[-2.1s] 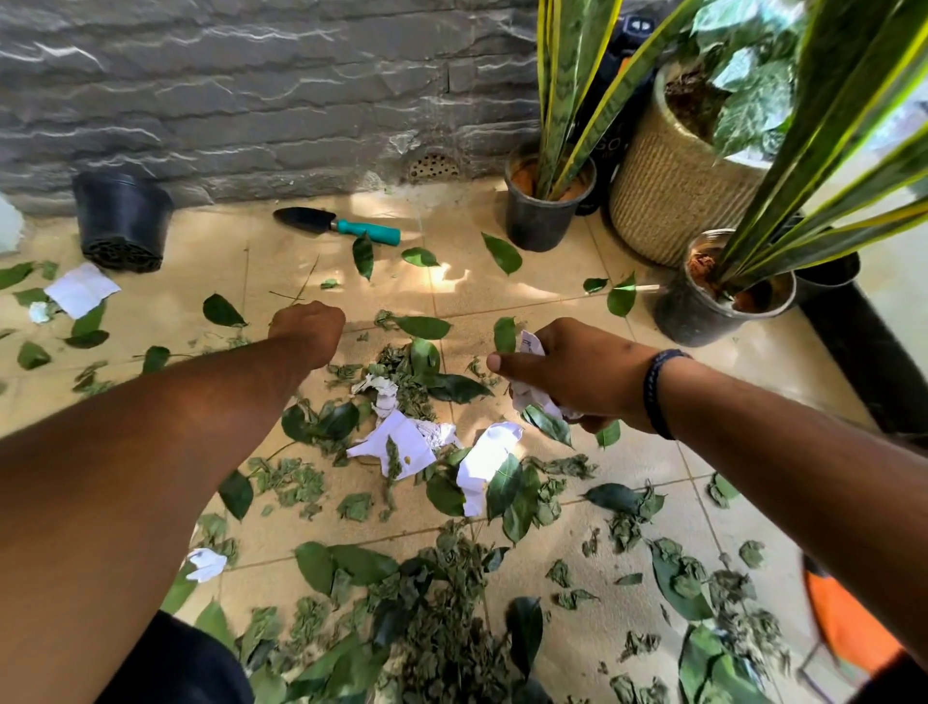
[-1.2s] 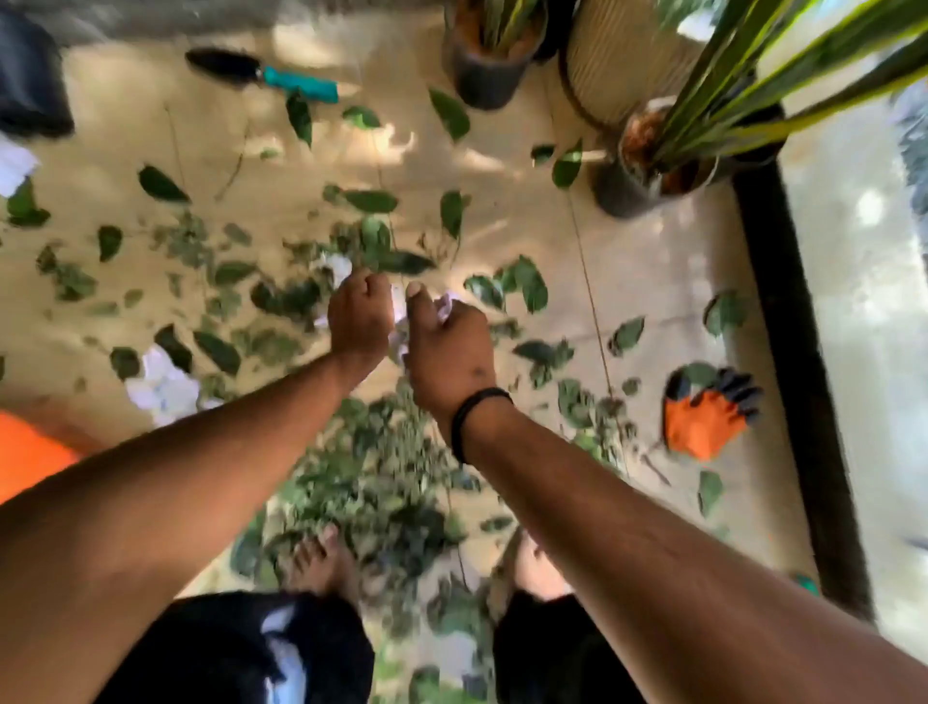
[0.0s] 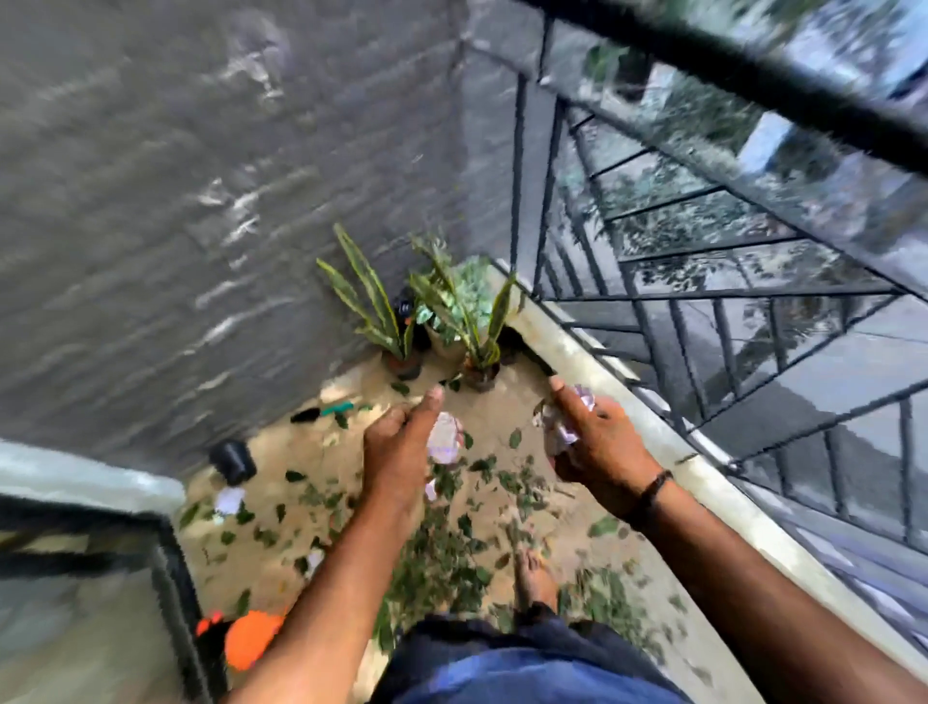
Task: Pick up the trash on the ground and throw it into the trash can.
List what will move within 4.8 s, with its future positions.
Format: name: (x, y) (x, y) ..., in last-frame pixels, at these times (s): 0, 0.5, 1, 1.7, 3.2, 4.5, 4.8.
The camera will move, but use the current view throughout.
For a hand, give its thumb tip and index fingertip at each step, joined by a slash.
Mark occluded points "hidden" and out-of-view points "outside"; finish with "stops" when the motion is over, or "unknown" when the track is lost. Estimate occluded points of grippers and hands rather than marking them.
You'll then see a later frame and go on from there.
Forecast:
crumpled paper wad: (566, 418) (757, 618) outside hidden outside outside outside
small crumpled paper ball: (444, 438) (642, 569) outside hidden hidden hidden hidden
left hand: (440, 390)/(448, 424) (666, 516)/(656, 565) outside unknown
right hand: (550, 376)/(563, 441) (871, 684)/outside unknown

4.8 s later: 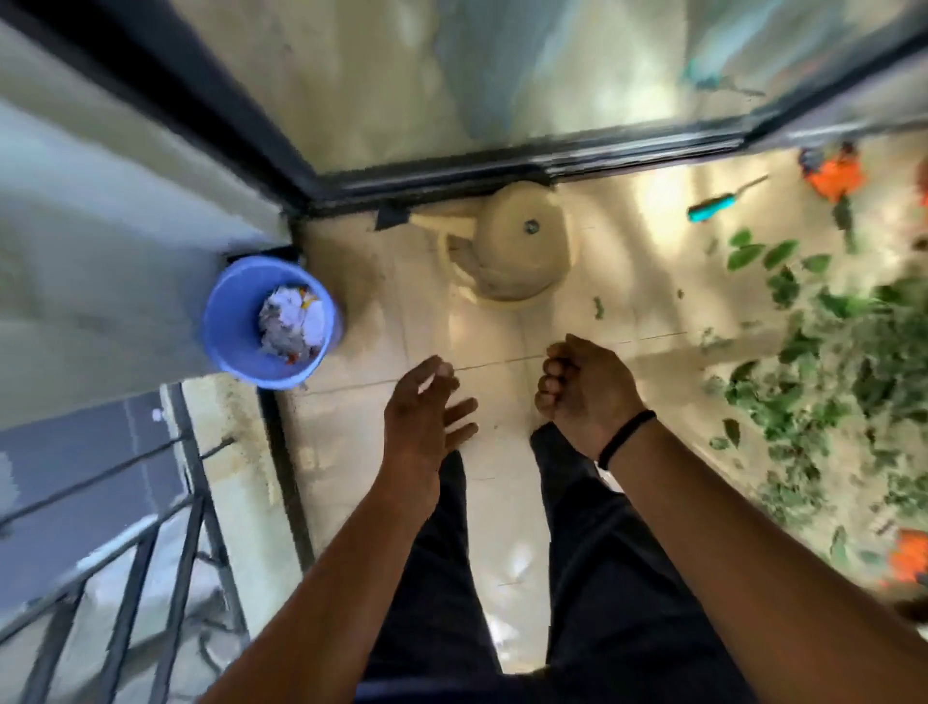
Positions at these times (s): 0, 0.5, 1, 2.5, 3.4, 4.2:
left hand: (451, 372)/(454, 370) outside outside outside outside outside
right hand: (562, 342)/(555, 358) outside outside outside outside outside

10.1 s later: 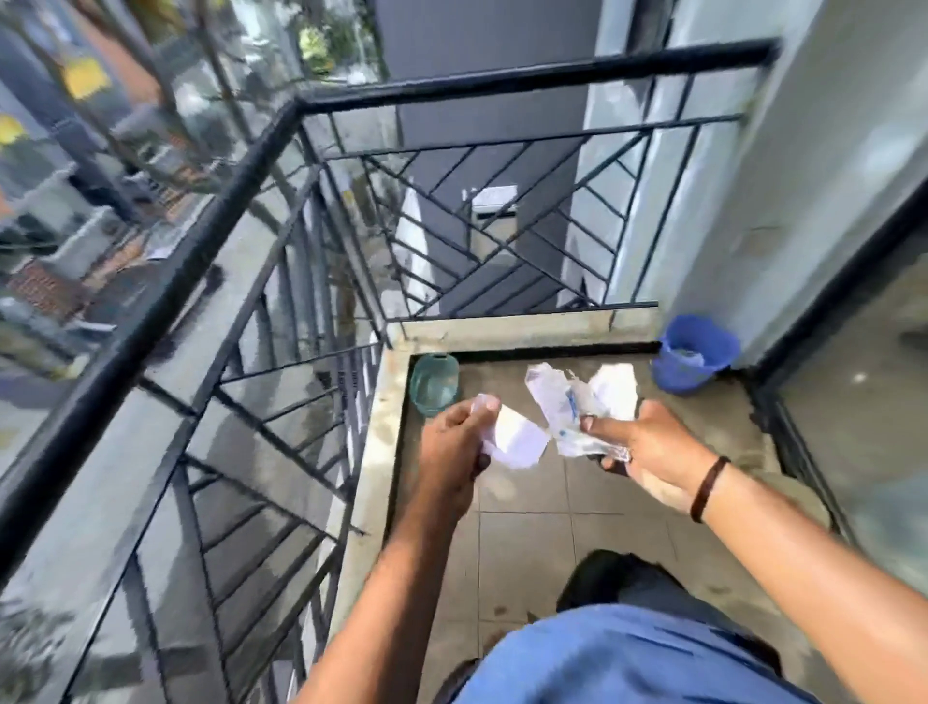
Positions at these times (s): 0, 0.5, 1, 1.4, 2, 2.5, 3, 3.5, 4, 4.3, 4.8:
white paper with blue print: (583, 406) (731, 331) (789, 287) (799, 279) (719, 370) (718, 366) (715, 338) (705, 343) (705, 343) hidden hidden
folded white paper piece: (513, 437) (672, 309) (746, 263) (763, 230) (721, 312) (735, 317) hidden hidden hidden hidden hidden
left hand: (505, 400)/(504, 410) (662, 289)/(662, 290) (749, 239)/(745, 245) (768, 215)/(763, 225) (713, 309)/(714, 306) (696, 339)/(679, 345) (691, 344)/(686, 347) (718, 325)/(715, 330) outside outside outside
right hand: (582, 420)/(581, 413) (731, 328)/(734, 321) (800, 265)/(800, 263) (820, 242)/(809, 245) (738, 342)/(732, 352) (728, 345)/(727, 345) (725, 326)/(721, 333) (762, 337)/(758, 337) outside outside outside

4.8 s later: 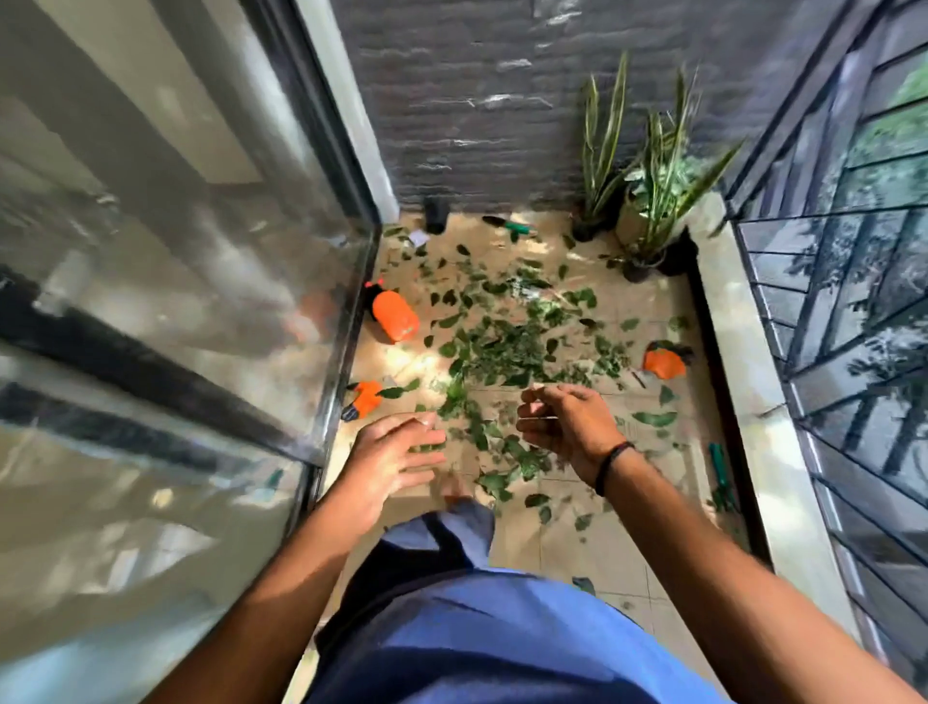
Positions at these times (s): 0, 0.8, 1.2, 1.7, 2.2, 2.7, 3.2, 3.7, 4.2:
twisted whitish paper scrap: hidden (516, 288) (516, 288) (516, 288) (514, 280) (526, 252) (537, 250) stops
printed paper scrap: hidden (531, 293) (531, 293) (531, 293) (531, 293) (531, 293) (538, 295) (527, 269) (538, 257)
left hand: (427, 418)/(436, 415) (528, 152)/(534, 157) (535, 181)/(536, 186) unknown
right hand: (536, 389)/(523, 396) (572, 182)/(557, 180) (554, 191)/(549, 190) (537, 258)/(536, 253) (525, 252)/(523, 251) (526, 258)/(526, 259) (536, 259)/(537, 252) stops

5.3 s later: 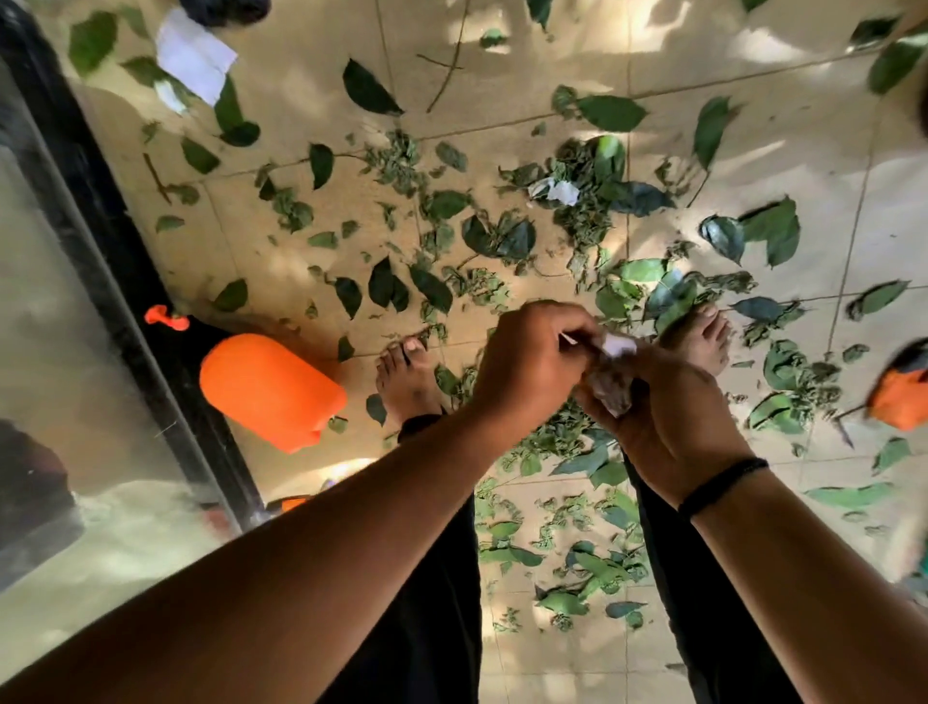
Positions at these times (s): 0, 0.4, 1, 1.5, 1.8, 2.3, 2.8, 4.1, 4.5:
printed paper scrap: (700, 366) (686, 385) (730, 346) (677, 360) (662, 356) (642, 366) (639, 362) hidden hidden
crumpled white paper scrap: (563, 192) (563, 192) (563, 192) (563, 192) (543, 182) (504, 233) hidden hidden hidden
left hand: (590, 353)/(596, 337) (657, 372)/(657, 350) (552, 199)/(556, 187) (541, 236)/(554, 217) (529, 200)/(519, 195) (541, 239)/(506, 223) (548, 198)/(534, 258) (210, 336)/(275, 326) unknown
right hand: (612, 357)/(596, 346) (670, 354)/(664, 338) (706, 336)/(688, 317) (655, 349)/(641, 328) (642, 344)/(629, 323) (626, 352)/(616, 333) (628, 347)/(616, 332) (255, 255)/(194, 319) unknown

